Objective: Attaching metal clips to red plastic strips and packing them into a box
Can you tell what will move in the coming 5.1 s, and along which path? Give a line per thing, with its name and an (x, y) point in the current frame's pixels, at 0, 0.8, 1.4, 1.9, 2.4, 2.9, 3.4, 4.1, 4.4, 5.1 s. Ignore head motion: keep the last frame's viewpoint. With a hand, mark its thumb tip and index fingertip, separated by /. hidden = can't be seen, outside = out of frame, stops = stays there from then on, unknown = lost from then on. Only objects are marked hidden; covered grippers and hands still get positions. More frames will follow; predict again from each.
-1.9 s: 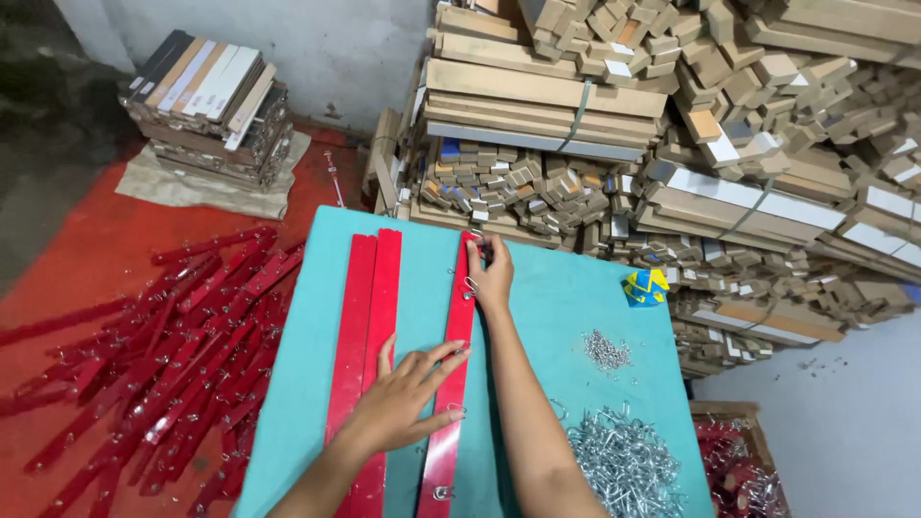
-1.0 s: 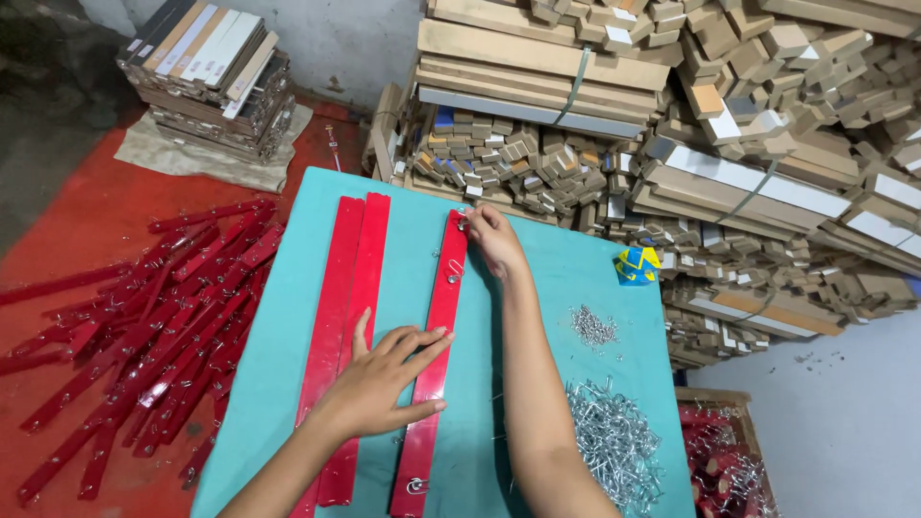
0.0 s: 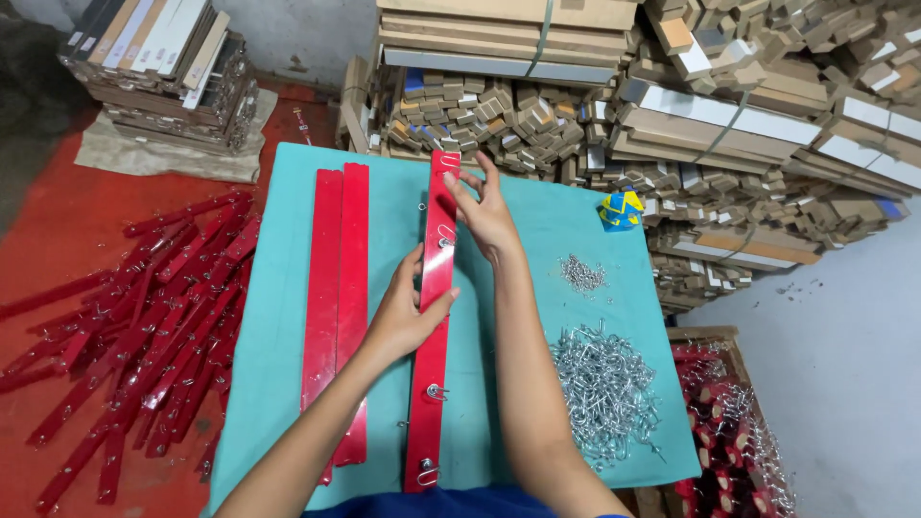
red strip with metal hooks: (435, 317) (462, 316) (446, 326) (445, 330) (470, 286) (493, 276) (598, 303) (741, 364) (742, 366) (705, 363)
left hand: (452, 294)/(419, 247) (471, 382)/(437, 325) (452, 391)/(437, 337) (448, 401)/(415, 340) (441, 413)/(429, 374) (452, 397)/(440, 359) (543, 405)/(532, 362) (706, 434)/(722, 367) (733, 407)/(730, 363) (696, 379)/(689, 356)
right hand: (445, 176)/(477, 156) (475, 229)/(475, 211) (450, 319)/(456, 271) (445, 321)/(457, 273) (467, 287)/(488, 245) (526, 249)/(511, 247) (662, 248)/(640, 259) (809, 334)/(795, 329) (780, 353)/(776, 348) (718, 369)/(712, 364)

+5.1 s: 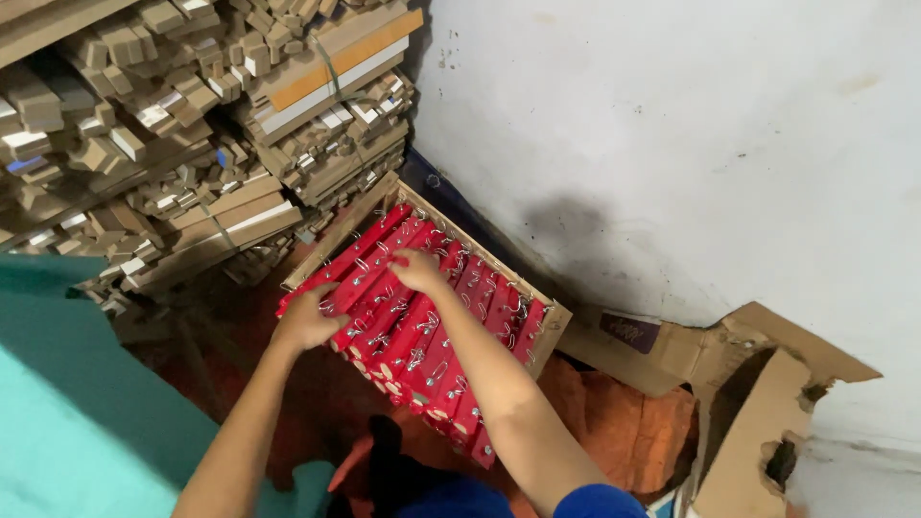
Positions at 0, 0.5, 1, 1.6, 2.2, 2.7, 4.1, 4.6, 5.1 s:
left hand: (347, 321)/(338, 290) (370, 304)/(362, 277) (351, 303)/(347, 275) (353, 324)/(350, 276) (240, 420)/(222, 360) outside outside outside outside
right hand: (387, 264)/(391, 253) (395, 271)/(398, 253) (383, 264)/(380, 266) (358, 285)/(360, 278) (228, 386)/(213, 339) outside outside outside outside

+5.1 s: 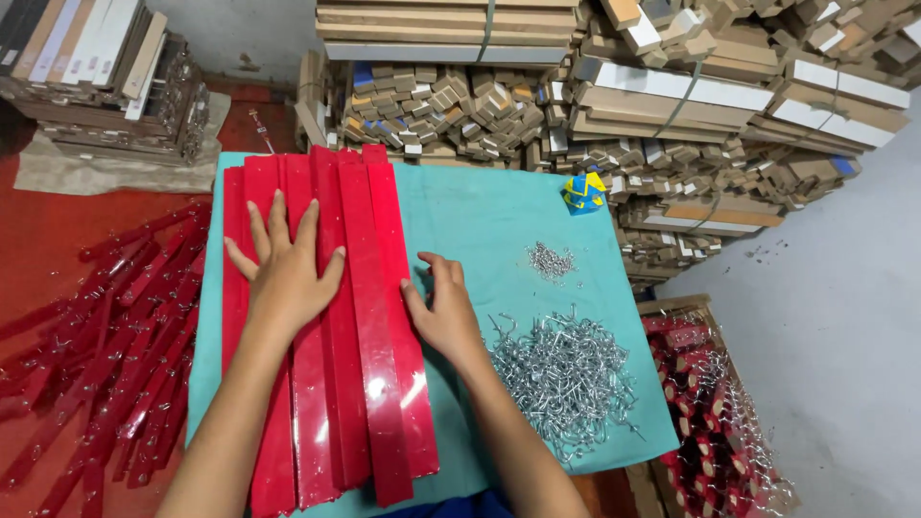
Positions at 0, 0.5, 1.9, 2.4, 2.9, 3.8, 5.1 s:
plain red strip: (403, 314) (406, 315) (445, 310) (436, 314) stops
left hand: (341, 257)/(312, 205) (383, 288)/(376, 233) (419, 318)/(411, 276) (403, 321)/(397, 277) (387, 319)/(388, 279) (312, 262)/(258, 205) (300, 263)/(253, 210)
right hand: (406, 283)/(419, 254) (402, 297)/(410, 278) (428, 304)/(451, 268) (432, 290)/(449, 257) (421, 294)/(438, 250) (369, 284)/(397, 239) (349, 301)/(384, 246)

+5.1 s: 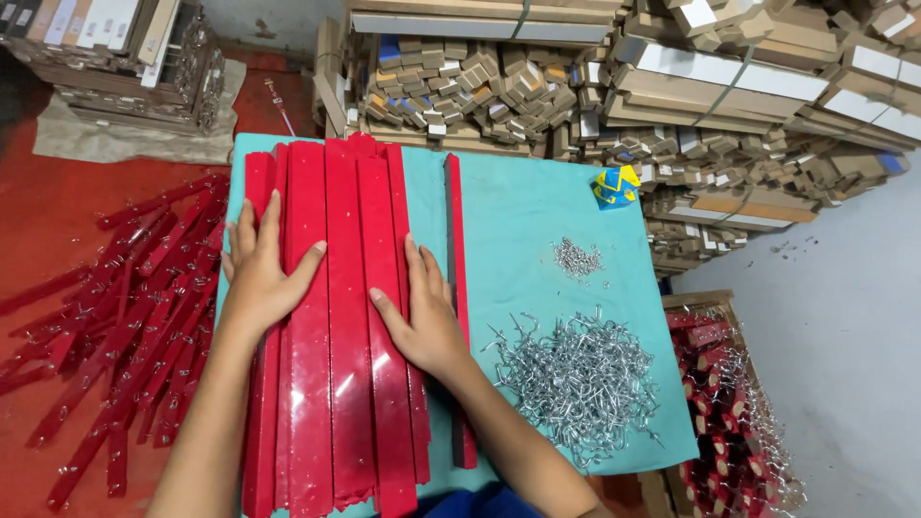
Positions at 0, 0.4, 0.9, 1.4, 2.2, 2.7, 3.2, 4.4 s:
stack of red strips: (335, 319) (329, 295) stops
left hand: (324, 249)/(276, 192) (392, 260)/(375, 192) (464, 327)/(469, 269) (474, 361)/(476, 284) (533, 472)/(569, 349) (548, 474)/(581, 357) (567, 447)/(582, 342) (468, 340)/(472, 284)
right hand: (374, 293)/(410, 235) (452, 278)/(456, 248) (548, 254)/(548, 240) (570, 263)/(572, 255) (627, 322)/(626, 325) (650, 339)/(643, 341) (647, 324)/(641, 325) (584, 264)/(585, 257)

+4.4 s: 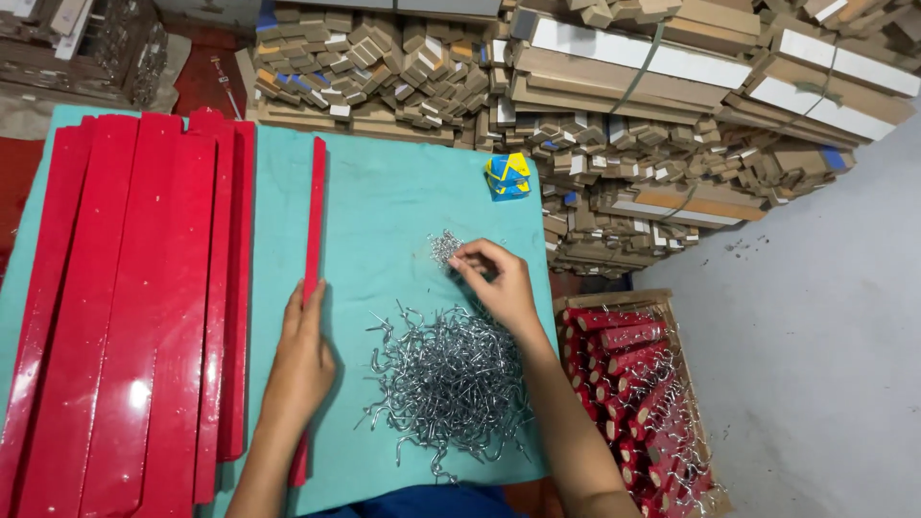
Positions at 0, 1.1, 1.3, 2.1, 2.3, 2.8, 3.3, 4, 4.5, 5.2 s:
plain red strip: (309, 305) (347, 302) (351, 302) (343, 294) (338, 292) (336, 293) (329, 292) (332, 292) (328, 292) (322, 289)
small metal screw eye: (450, 259) (359, 188) (362, 187) (366, 189) (358, 194) (367, 187) (362, 189) (369, 189) (368, 186) (360, 190)
left hand: (316, 344)/(321, 283) (340, 404)/(356, 328) (350, 376)/(368, 294) (357, 368)/(368, 278) stops
right hand: (451, 263)/(453, 255) (360, 187)/(362, 189) (366, 187)/(366, 183) (367, 189)/(375, 192) (359, 198)/(368, 161) (367, 190)/(375, 193) (364, 192)/(374, 190) (367, 191)/(379, 194) (369, 189)/(381, 192) (364, 191)/(373, 188)

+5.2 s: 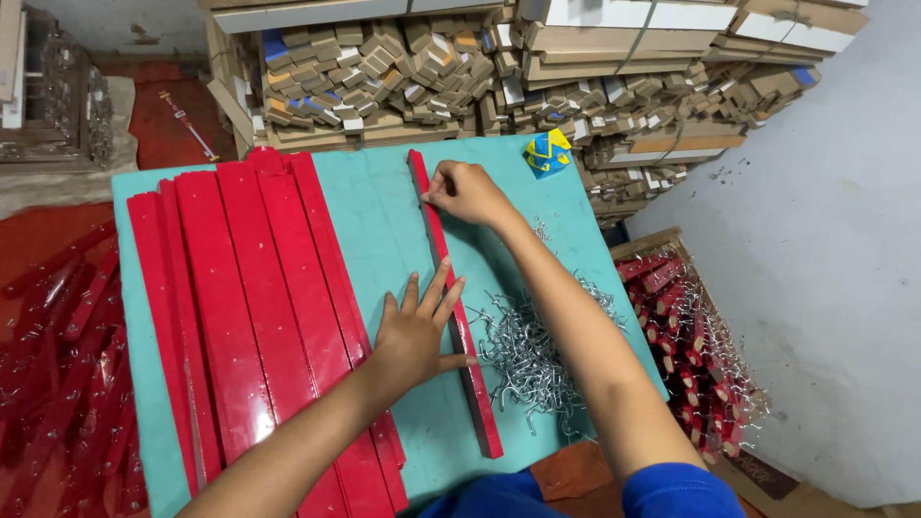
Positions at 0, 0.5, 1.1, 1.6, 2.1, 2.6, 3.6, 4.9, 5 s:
small metal screw eye: hidden hidden hidden hidden hidden (496, 193) (485, 313) (474, 374) (474, 374)
left hand: (475, 365)/(460, 280) (475, 365)/(460, 281) (477, 363)/(461, 280) (477, 361)/(460, 278) (478, 364)/(468, 276) (461, 320)/(427, 244) (469, 358)/(465, 278) (474, 401)/(471, 286) (471, 397)/(472, 285)
right hand: (427, 198)/(432, 194) (427, 196)/(435, 195) (426, 193)/(437, 193) (425, 192)/(433, 199) (513, 233)/(510, 221) (500, 218)/(497, 209) (489, 321)/(491, 316) (473, 381)/(482, 380) (472, 380)/(480, 382)

